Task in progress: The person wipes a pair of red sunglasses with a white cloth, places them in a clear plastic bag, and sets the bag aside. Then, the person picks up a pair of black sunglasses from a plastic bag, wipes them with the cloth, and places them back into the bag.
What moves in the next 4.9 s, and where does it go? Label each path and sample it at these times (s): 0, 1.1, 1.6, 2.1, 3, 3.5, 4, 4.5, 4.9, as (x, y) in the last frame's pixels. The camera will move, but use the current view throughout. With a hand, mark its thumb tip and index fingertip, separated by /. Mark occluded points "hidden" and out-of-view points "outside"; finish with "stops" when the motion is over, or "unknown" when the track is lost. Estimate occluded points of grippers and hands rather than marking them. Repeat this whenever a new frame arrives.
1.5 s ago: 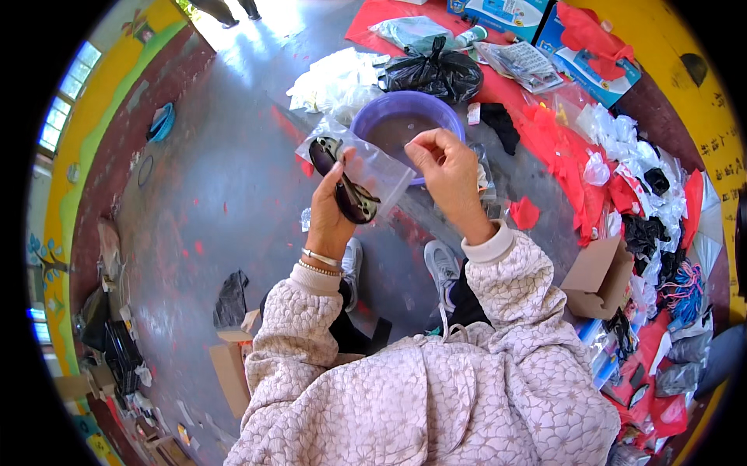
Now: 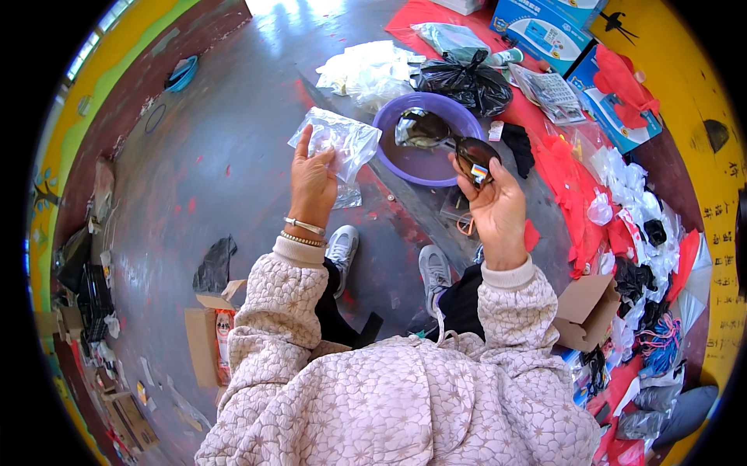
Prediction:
black sunglasses: (451, 142) (422, 174) (430, 170) (411, 161) (409, 163) (394, 156) (398, 157) (392, 156) (388, 159)
clear plastic zip bag: (336, 142) (325, 131) (345, 147) (360, 142) (357, 132) (365, 129) (385, 142) (373, 141) (378, 147)
left hand: (331, 149)/(312, 127) (331, 136)/(319, 121) (338, 136)/(338, 135) (355, 139)/(337, 122) (370, 159)/(323, 108) (392, 174)/(346, 105) (407, 185)/(363, 113) (375, 146)/(400, 139) (385, 151)/(408, 151)
right hand: (493, 159)/(477, 151) (466, 181)/(449, 176) (467, 180)/(449, 177) (454, 181)/(439, 173) (449, 176)/(432, 169) (426, 175)/(417, 160) (424, 171)/(417, 157) (421, 176)/(412, 160) (419, 186)/(416, 173)

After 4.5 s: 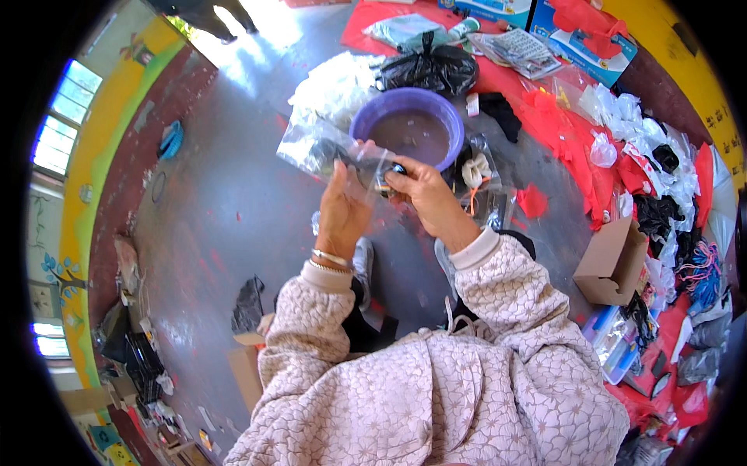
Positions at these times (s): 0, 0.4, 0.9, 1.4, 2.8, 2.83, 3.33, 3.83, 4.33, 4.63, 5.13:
black sunglasses: (356, 164) (353, 168) (347, 161) (348, 160) (402, 212) (398, 217) (377, 212) (370, 194) (376, 202) (380, 206) (376, 212)
clear plastic zip bag: (334, 156) (340, 160) (353, 163) (350, 163) (405, 202) (398, 209) (369, 200) (366, 187) (373, 197) (377, 202) (373, 203)
left hand: (336, 160)/(360, 146) (346, 163)/(369, 155) (386, 176)/(401, 169) (385, 180)/(388, 164) (361, 191)/(370, 176) (374, 195)/(378, 174) (360, 181)/(372, 175) (346, 177)/(351, 173) (354, 180)/(357, 176) (357, 183)/(358, 178) (353, 186)/(355, 190)
right hand: (387, 175)/(377, 161) (389, 185)/(385, 173) (399, 180)/(400, 176) (405, 168)/(408, 169) (401, 167)/(398, 169) (395, 176)/(391, 179) (384, 163)/(379, 157) (379, 166)/(380, 163) (378, 172)/(380, 170) (378, 173)/(380, 174) (371, 177)/(370, 173)

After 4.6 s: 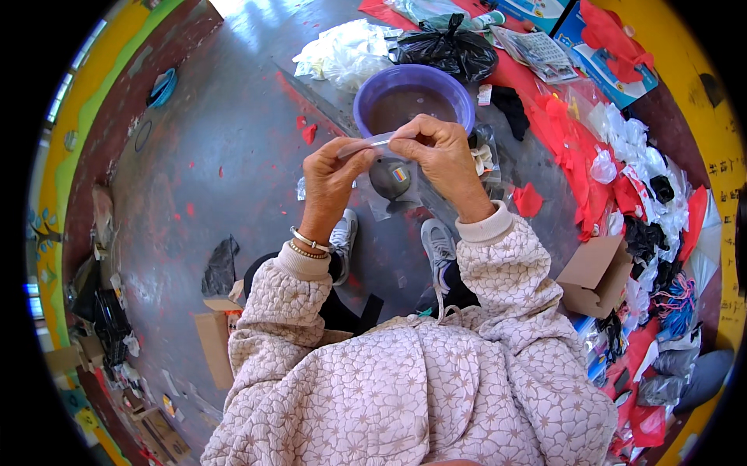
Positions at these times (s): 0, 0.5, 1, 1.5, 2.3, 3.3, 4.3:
black sunglasses: (390, 179) (385, 185) (390, 189) (391, 186) (405, 202) (368, 164) (389, 197)
clear plastic zip bag: (388, 175) (383, 176) (386, 189) (389, 176) (406, 188) (373, 147) (395, 195)
crumpled white cloth: (482, 160) (482, 160) (482, 160) (482, 160) (482, 160) (482, 160) (369, 155)
left hand: (369, 152)/(371, 147) (364, 154)/(365, 159) (370, 155)/(373, 158) (364, 149)/(372, 150) (393, 197)/(403, 186) (363, 171)/(372, 149) (389, 167)/(396, 138)
right hand: (395, 144)/(397, 146) (386, 148)/(385, 144) (391, 149)/(390, 146) (396, 149)/(397, 145) (419, 126)/(418, 131) (543, 109)/(533, 109) (403, 154)/(399, 141)

